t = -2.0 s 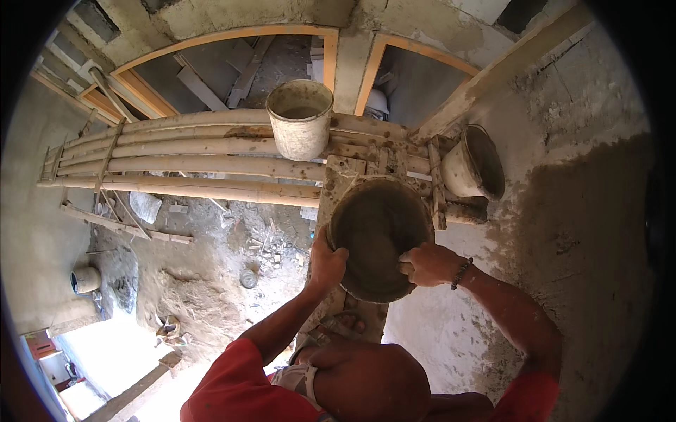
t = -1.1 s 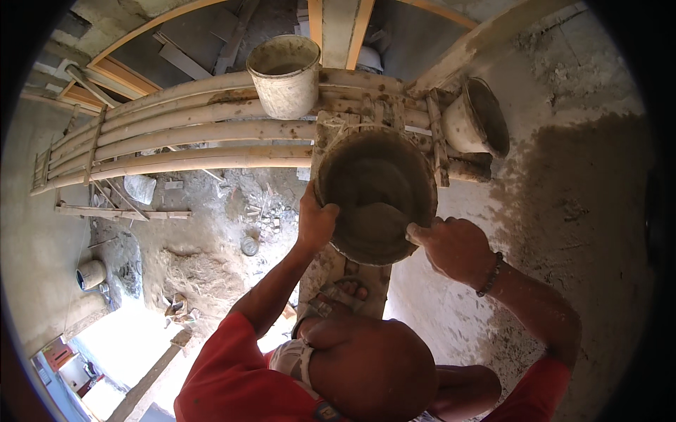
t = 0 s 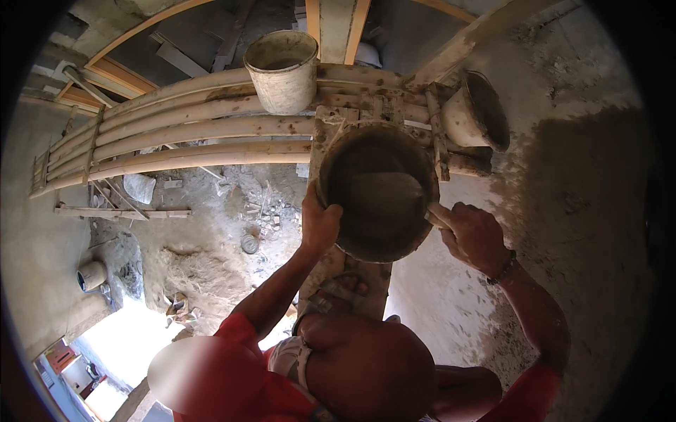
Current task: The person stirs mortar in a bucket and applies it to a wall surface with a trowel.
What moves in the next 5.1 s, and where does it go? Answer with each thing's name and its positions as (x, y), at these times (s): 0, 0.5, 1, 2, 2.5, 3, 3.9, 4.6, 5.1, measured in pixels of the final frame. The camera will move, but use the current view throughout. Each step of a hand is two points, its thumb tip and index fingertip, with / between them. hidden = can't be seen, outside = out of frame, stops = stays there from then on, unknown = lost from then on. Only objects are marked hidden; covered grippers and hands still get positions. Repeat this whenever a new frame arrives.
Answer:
wooden-handled steel trowel: (407, 200) (392, 224) (405, 203) (430, 225) (388, 178) (395, 222) (386, 222) (400, 193) (392, 208)
left hand: (335, 207)/(329, 179) (336, 211)/(327, 184) (336, 208)/(329, 180) (346, 199)/(332, 173) (340, 216)/(331, 187) (346, 220)/(334, 190) (343, 223)/(335, 189) stops
right hand: (447, 227)/(436, 204) (410, 241)/(400, 229) (443, 229)/(432, 213) (444, 230)/(435, 220) (411, 188)/(412, 190) (413, 238)/(406, 230) (412, 246)/(404, 237) (419, 226)/(419, 221) (425, 242)/(419, 226)

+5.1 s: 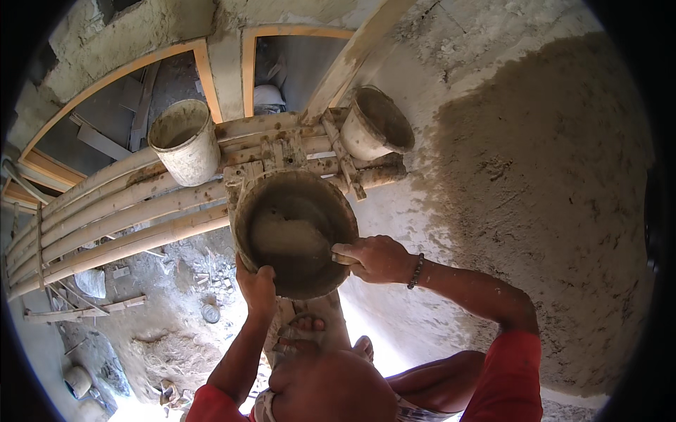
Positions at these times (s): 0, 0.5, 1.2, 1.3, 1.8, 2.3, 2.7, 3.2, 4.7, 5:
round mortar bucket with rope handle: (295, 233) (301, 233) (298, 233) (296, 233) (298, 232) (307, 232) (304, 231) (299, 230) (305, 190) (279, 226)
wooden-handled steel trowel: (313, 244) (317, 207) (326, 246) (324, 211) (325, 227) (331, 230) (329, 242) (318, 237) hidden (294, 254)
left hand: (270, 268)/(257, 243) (278, 267)/(262, 242) (272, 267)/(256, 244) (271, 268)/(254, 245) (274, 265)/(258, 241) (287, 268)/(262, 244) (279, 267)/(259, 244) (270, 268)/(252, 240) (267, 260)/(250, 240) (254, 253)/(252, 241)
right hand: (354, 264)/(343, 251) (341, 225)/(341, 223) (362, 252)/(352, 240) (361, 225)/(348, 214) (367, 240)/(353, 228) (355, 246)/(356, 243) (364, 263)/(351, 248) (337, 262)/(337, 257) (327, 237)/(331, 233) (328, 269)/(327, 263)

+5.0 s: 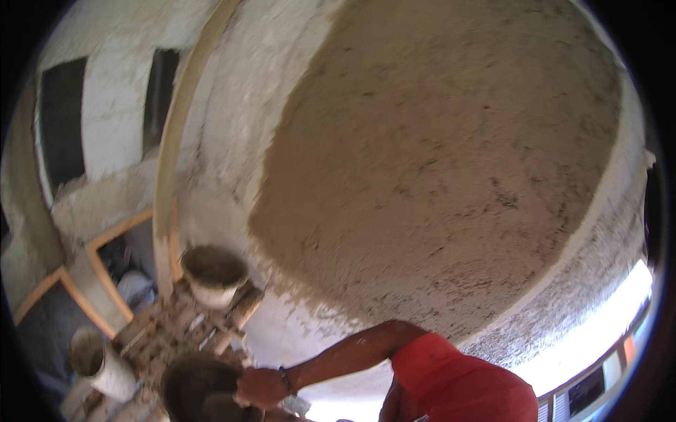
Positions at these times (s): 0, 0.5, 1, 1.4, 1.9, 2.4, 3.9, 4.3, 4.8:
round mortar bucket with rope handle: (206, 392) (219, 395) (220, 391) (225, 389) (216, 391) (215, 390) (226, 386) (225, 389) (237, 380)
wooden-handled steel trowel: (227, 405) (240, 409) (242, 406) (229, 375) (232, 399) (231, 403) (214, 363) (239, 395) (253, 387)
left hand: (203, 420)/(199, 412) outside/(218, 420) outside/(216, 415) outside/(220, 414) outside/(208, 419) outside/(208, 421) (233, 421)/(224, 412) outside/(222, 414) (232, 419)/(224, 409)
right hand: (257, 401)/(254, 397) (262, 399)/(255, 396) (265, 398)/(258, 394) (253, 381)/(254, 380) (254, 401)/(253, 400) (255, 406)/(254, 401) (238, 374)/(240, 371) (261, 393)/(263, 395) (290, 383)/(275, 380)

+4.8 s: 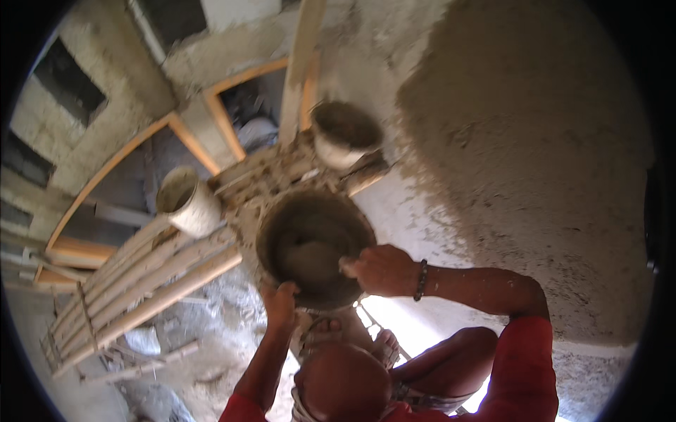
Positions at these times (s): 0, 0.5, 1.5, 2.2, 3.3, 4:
round mortar bucket with rope handle: (316, 249) (445, 246) hidden hidden hidden hidden
wooden-handled steel trowel: (327, 263) (479, 329) hidden hidden hidden hidden
left hand: (291, 287)/(288, 273) (383, 339)/(370, 266) unknown
right hand: (366, 274)/(354, 265) (519, 363)/(509, 346) unknown

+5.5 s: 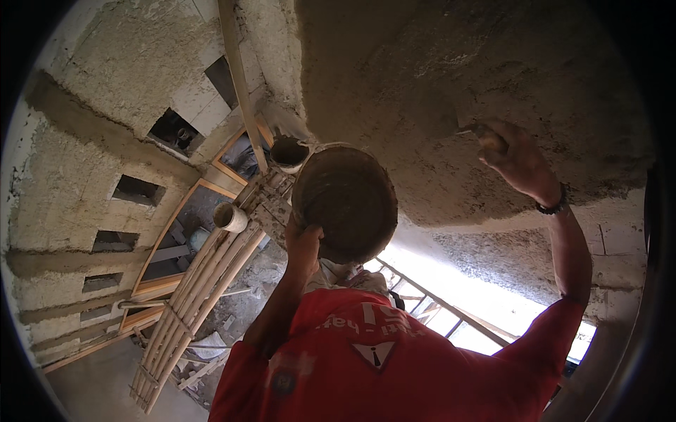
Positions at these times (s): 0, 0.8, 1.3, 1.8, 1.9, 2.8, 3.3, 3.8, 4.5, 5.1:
round mortar bucket with rope handle: (344, 204) (371, 202) (330, 210) (372, 216) (387, 216) (353, 215) (334, 220) (391, 209) (403, 222) (389, 235)
wooden-handled steel trowel: (448, 124) (404, 208) (501, 65) (445, 195) (433, 203) (434, 175) hidden (447, 190) (482, 219) hidden
left hand: (321, 230)/(317, 205) (338, 224)/(336, 199) (303, 236)/(297, 213) (343, 237)/(338, 208) (356, 236)/(352, 206) (322, 237)/(317, 215) (308, 250)/(300, 226) (360, 231)/(357, 202) (367, 244)/(364, 215) (359, 261)/(351, 232)
right hand: (489, 150)/(485, 130) (444, 230)/(441, 210) (529, 84)/(522, 77) (481, 206)/(476, 191) (459, 222)/(454, 211) (509, 210)/(506, 156) unknown

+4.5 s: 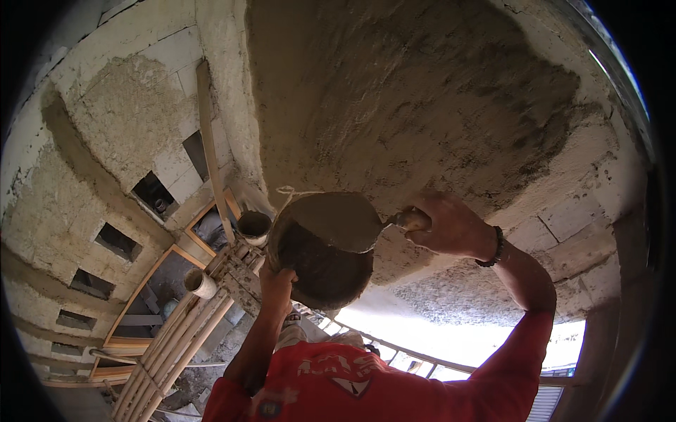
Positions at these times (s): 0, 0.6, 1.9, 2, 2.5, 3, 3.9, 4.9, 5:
round mortar bucket with rope handle: (320, 253) (312, 268) (317, 252) (306, 254) (283, 262) (333, 260) (300, 259) (355, 269) (357, 270)
wooden-handled steel trowel: (361, 223) (511, 54) (352, 251) (336, 243) (461, 122) (369, 263) (329, 264) (374, 290) (375, 291)
left hand: (291, 273)/(287, 250) (287, 290)/(280, 268) (291, 276)/(286, 252) (281, 278)/(276, 256) (258, 287)/(251, 265) (311, 278)/(307, 253) (279, 283)/(274, 266) (333, 288)/(327, 264) (333, 288)/(327, 265)
right hand: (409, 230)/(404, 203) (509, 68)/(507, 65) (384, 264)/(381, 247) (381, 258)/(378, 238) (456, 142)/(458, 135) (384, 275)/(379, 269) (375, 274)/(367, 253) (386, 300)/(386, 295) (387, 300)/(387, 294)

